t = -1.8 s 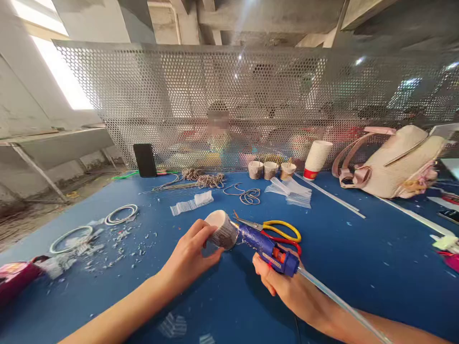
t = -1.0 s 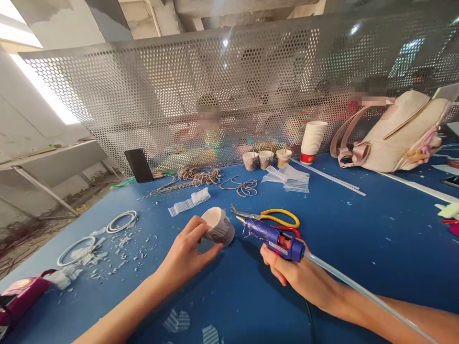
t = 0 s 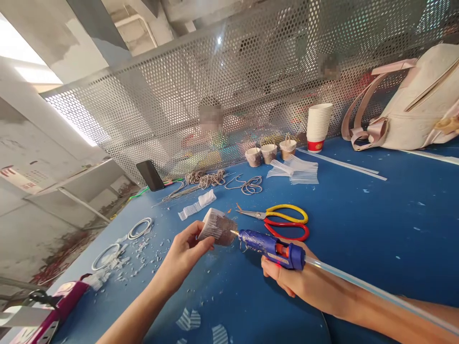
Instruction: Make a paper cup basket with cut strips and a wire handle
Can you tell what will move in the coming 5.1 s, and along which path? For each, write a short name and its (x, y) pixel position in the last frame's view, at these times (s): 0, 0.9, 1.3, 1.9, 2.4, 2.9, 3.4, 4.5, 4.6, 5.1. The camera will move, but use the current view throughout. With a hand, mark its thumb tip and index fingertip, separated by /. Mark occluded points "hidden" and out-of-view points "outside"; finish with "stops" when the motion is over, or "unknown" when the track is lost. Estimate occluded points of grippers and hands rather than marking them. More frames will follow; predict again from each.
twine-wrapped paper cup: (219, 227) (230, 232) (230, 234) (230, 237) (229, 236) (230, 238) (225, 243) (229, 243) (230, 243) (230, 247)
blue hot glue gun: (272, 248) (269, 252) (267, 251) (267, 254) (269, 252) (266, 256) (266, 262) (280, 236) stops
left hand: (214, 236)/(215, 240) (219, 240)/(226, 245) (220, 240)/(228, 244) (219, 238)/(223, 241) (221, 239)/(224, 243) (222, 242)/(225, 245) (219, 238)/(216, 245) (229, 266)/(227, 257) (230, 264)/(227, 254) (236, 254)/(220, 266)
right hand: (258, 262)/(274, 272) (258, 271)/(274, 282) (255, 271)/(282, 284) (258, 269)/(281, 284) (258, 272)/(285, 283) (259, 272)/(284, 283) (262, 276)/(280, 289) (266, 249)/(295, 272) stops

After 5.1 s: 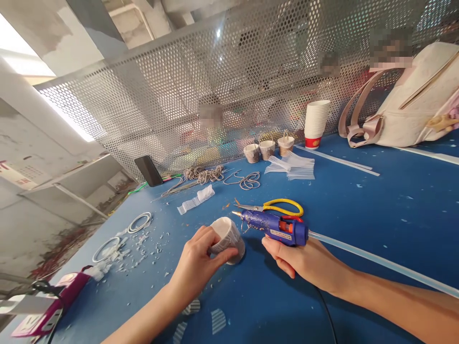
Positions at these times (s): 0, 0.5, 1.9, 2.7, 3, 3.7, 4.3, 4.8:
twine-wrapped paper cup: (227, 239) (224, 235) (225, 224) (230, 224) (229, 224) (213, 223) (214, 226) (224, 228)
blue hot glue gun: (275, 227) (275, 226) (269, 240) (266, 244) (268, 241) (269, 239) (268, 233) (265, 232)
left hand: (233, 245)/(218, 256) (213, 226)/(220, 239) (213, 228)/(224, 228) (218, 232)/(230, 229) (219, 234)/(229, 231) (224, 236)/(216, 236) (206, 223)/(208, 227) (216, 227)/(222, 231)
right hand: (262, 239)/(289, 260) (262, 238)/(286, 258) (256, 253)/(275, 269) (254, 260)/(273, 273) (254, 258)/(276, 274) (256, 256)/(276, 270) (257, 248)/(273, 267) (255, 249)/(270, 267)

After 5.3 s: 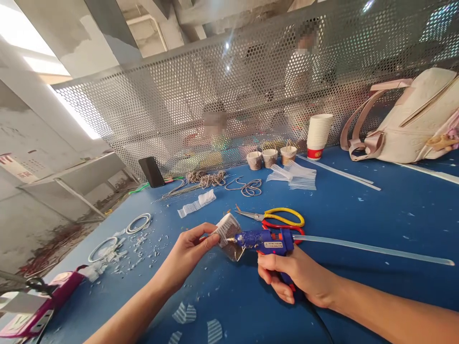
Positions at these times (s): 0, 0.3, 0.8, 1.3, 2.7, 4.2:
blue hot glue gun: (268, 242) (268, 242) (265, 251) (263, 258) (271, 250) (276, 242)
left hand: (221, 234)/(227, 237) (221, 235)/(226, 239) (220, 237)/(223, 238) (221, 240)/(224, 240) (228, 250)/(223, 260) (238, 264)/(226, 257)
right hand: (257, 260)/(270, 280) (257, 260)/(273, 278) (256, 265)/(275, 279) (259, 268)/(276, 279) (258, 262)/(270, 281) (260, 257)/(286, 281)

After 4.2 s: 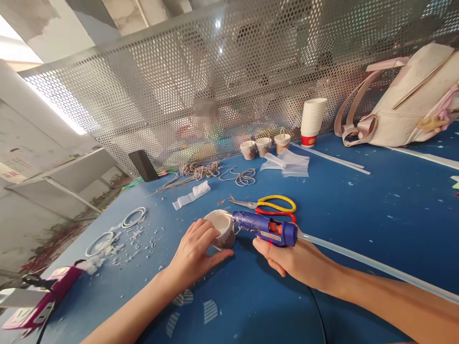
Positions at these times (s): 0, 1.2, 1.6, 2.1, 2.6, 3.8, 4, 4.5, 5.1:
twine-wrapped paper cup: (220, 230) (215, 234) (216, 233) (215, 233) (212, 234) (197, 204) (194, 207) stops
blue hot glue gun: (266, 228) (263, 226) (263, 227) (264, 224) (268, 223) (268, 219) (267, 219) (257, 225) (258, 227)
left hand: (231, 250)/(219, 245) (220, 236)/(215, 247) (222, 236)/(215, 250) (218, 243)/(213, 229) (193, 215)/(197, 212) (188, 209)/(194, 208) (176, 205)/(185, 197) (128, 240)/(138, 239) (211, 305)/(214, 267)
right hand: (251, 243)/(275, 263) (252, 242)/(271, 254) (251, 246)/(268, 255) (252, 242)/(266, 250) (253, 237)/(268, 254) (255, 229)/(262, 243) (254, 231)/(261, 246) (250, 241)/(256, 241) (251, 242)/(260, 245)

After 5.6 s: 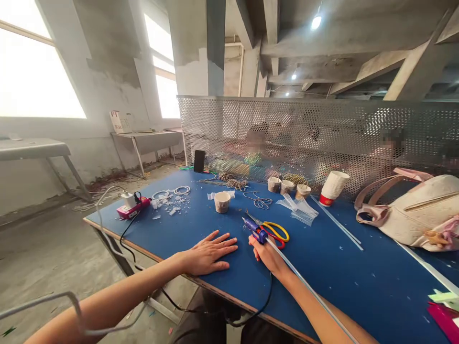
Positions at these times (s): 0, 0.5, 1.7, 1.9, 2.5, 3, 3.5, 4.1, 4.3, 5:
blue hot glue gun: (255, 230) (257, 230) (256, 231) (256, 228) (257, 231) (293, 212) (310, 225) (306, 223) (305, 223) (299, 223)
left hand: (226, 266)/(237, 247) (219, 248)/(225, 232) (216, 237)/(219, 225) (214, 250)/(218, 234) (211, 237)/(218, 225) (219, 204)/(222, 206) (220, 205)/(222, 206) (221, 211)/(225, 208) (221, 211)/(226, 205) (217, 209)/(224, 206)
right hand: (249, 236)/(253, 244) (250, 235)/(253, 243) (250, 237)/(254, 242) (250, 237)/(255, 244) (251, 237)/(253, 247) (284, 215)/(282, 225) (305, 228)/(308, 235) (306, 226)/(306, 238) (303, 229)/(305, 238) (278, 241)/(272, 233)

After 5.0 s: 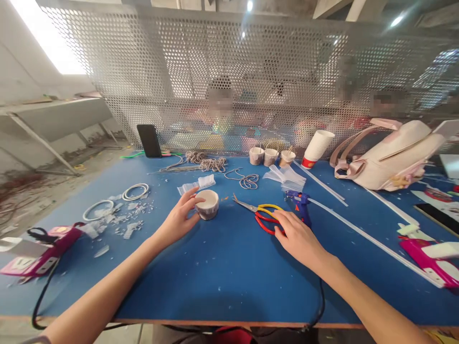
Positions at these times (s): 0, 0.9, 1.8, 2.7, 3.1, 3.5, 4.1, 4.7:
twine-wrapped paper cup: (207, 204) (236, 213) (240, 224) (239, 226) (242, 222) (225, 208) (216, 205) (220, 209)
red and yellow scissors: (264, 214) (261, 223) (268, 220) (270, 220) (269, 222) (260, 230) (255, 233) (255, 232)
left hand: (198, 213)/(206, 205) (225, 224)/(225, 230) (221, 239)/(233, 224) (227, 222)/(232, 215) (224, 220)/(230, 215) (220, 216)/(208, 201) (218, 217)/(211, 211) (221, 220)/(216, 213)
right hand: (279, 228)/(270, 220) (251, 221)/(251, 223) (255, 222)/(258, 221) (256, 223)/(257, 220) (256, 223)/(259, 220) (253, 232)/(259, 228) stops

